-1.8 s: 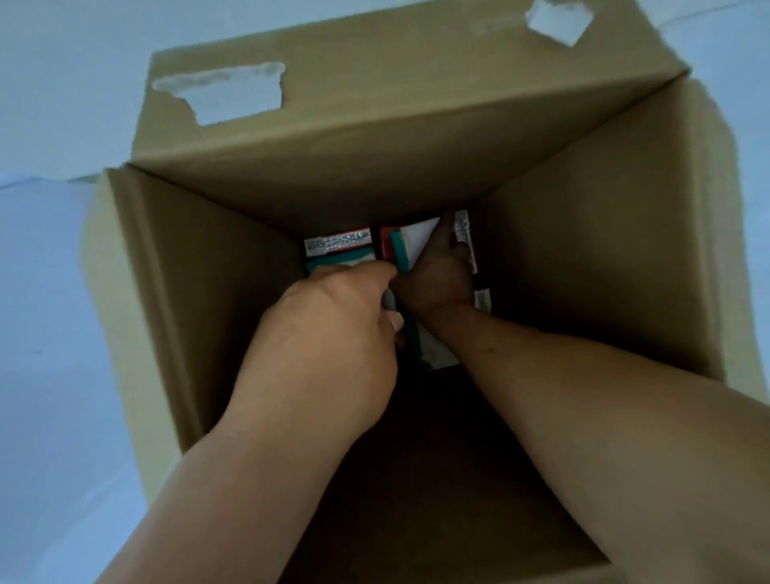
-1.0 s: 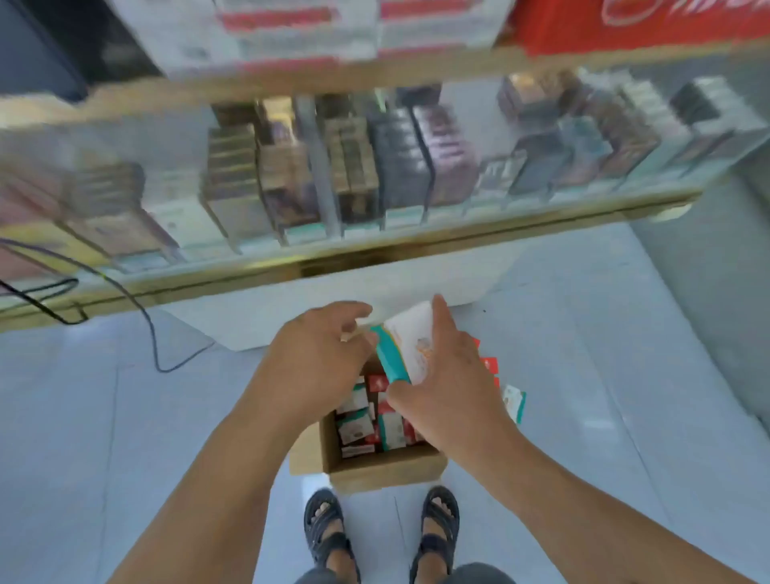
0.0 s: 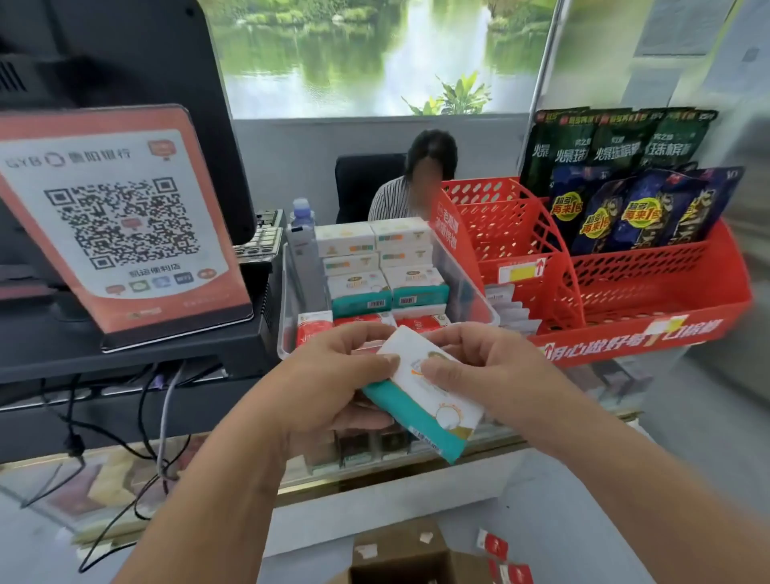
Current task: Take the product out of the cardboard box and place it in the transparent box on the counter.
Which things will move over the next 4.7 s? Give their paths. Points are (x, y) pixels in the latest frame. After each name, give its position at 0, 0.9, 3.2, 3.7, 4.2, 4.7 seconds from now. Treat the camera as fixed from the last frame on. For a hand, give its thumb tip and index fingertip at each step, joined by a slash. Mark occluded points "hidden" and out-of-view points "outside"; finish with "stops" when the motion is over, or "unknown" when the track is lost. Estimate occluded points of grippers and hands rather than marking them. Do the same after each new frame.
white and teal tissue pack: (421, 393) (347, 276) hidden hidden hidden hidden
left hand: (398, 359)/(406, 338) (371, 277)/(371, 266) outside unknown
right hand: (417, 364)/(417, 337) (363, 291)/(349, 257) outside unknown

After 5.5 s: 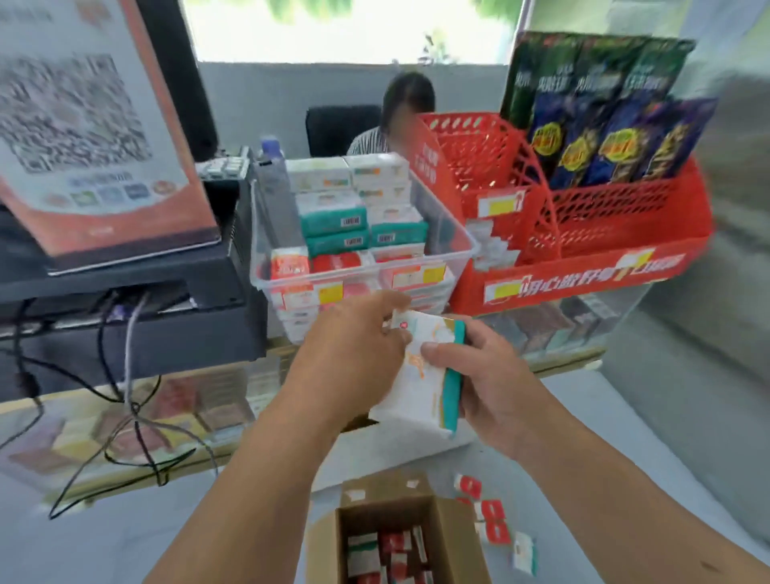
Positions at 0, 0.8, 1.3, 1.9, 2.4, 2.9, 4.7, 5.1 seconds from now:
white and teal tissue pack: (421, 371) (424, 213) (390, 203) (380, 208) (396, 200) stops
left hand: (404, 324)/(414, 290) (414, 168)/(419, 174) (400, 174)/(394, 156) (393, 176)/(393, 158) (401, 209)/(402, 184) (407, 395)/(408, 371) (386, 556)/(385, 537) (381, 541)/(385, 523)
right hand: (419, 350)/(420, 326) (429, 251)/(423, 149) (418, 216)/(387, 169) (406, 215)/(378, 189) (408, 281)/(385, 245) (428, 436)/(410, 406) outside (390, 554)/(386, 534)

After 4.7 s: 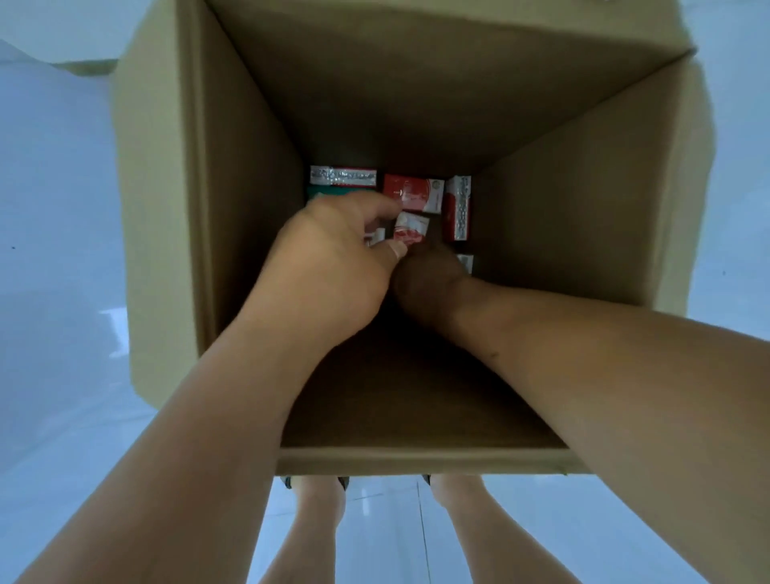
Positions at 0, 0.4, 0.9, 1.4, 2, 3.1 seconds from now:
left hand: (405, 238)/(408, 189) (416, 200)/(448, 116) unknown
right hand: (394, 290)/(390, 269) (433, 250)/(422, 178) unknown

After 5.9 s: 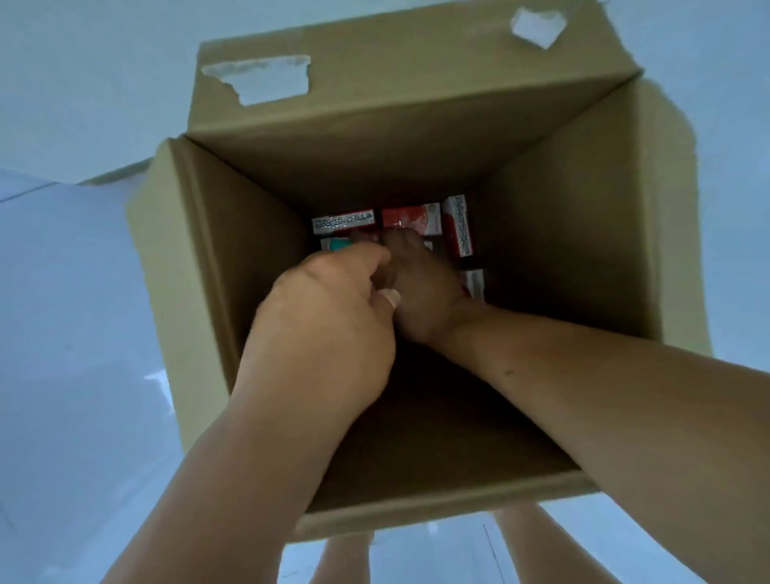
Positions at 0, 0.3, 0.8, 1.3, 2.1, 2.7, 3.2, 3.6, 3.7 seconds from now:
white and teal tissue pack: (349, 249) (435, 254) hidden hidden hidden hidden hidden hidden hidden
left hand: (388, 286)/(392, 244) (403, 241)/(414, 156) unknown
right hand: (378, 289)/(364, 237) (463, 318)/(437, 148) unknown

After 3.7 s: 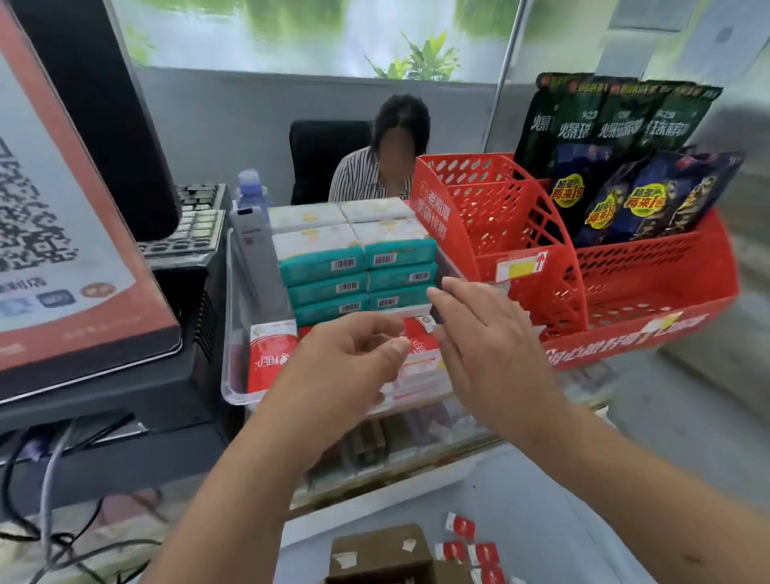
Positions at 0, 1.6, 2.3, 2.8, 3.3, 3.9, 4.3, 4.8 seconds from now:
small red tissue pack: hidden hidden hidden outside outside (408, 511) (368, 397) (343, 351)
left hand: (406, 338)/(411, 324) outside outside outside outside/(430, 583) (394, 480)/(398, 459) (362, 358)/(369, 349) (337, 296)/(340, 287)
right hand: (446, 323)/(439, 290) outside unknown

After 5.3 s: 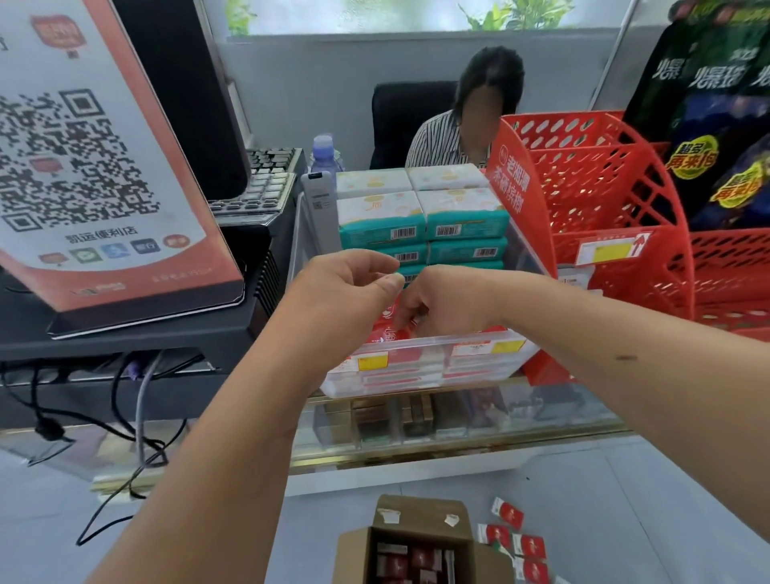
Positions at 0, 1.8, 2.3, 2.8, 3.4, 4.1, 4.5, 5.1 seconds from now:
small red tissue pack: (391, 328) hidden hidden hidden hidden (402, 309) stops
small red tissue pack: outside outside outside (401, 581) outside (428, 538) (496, 279) (487, 305)
left hand: (397, 272)/(403, 261) outside outside/(414, 572) outside/(414, 574) (417, 559)/(422, 536) (433, 402)/(441, 383) (440, 274)/(444, 246) (449, 282)/(447, 263)
right hand: (411, 333)/(395, 329) outside/(400, 583) unknown

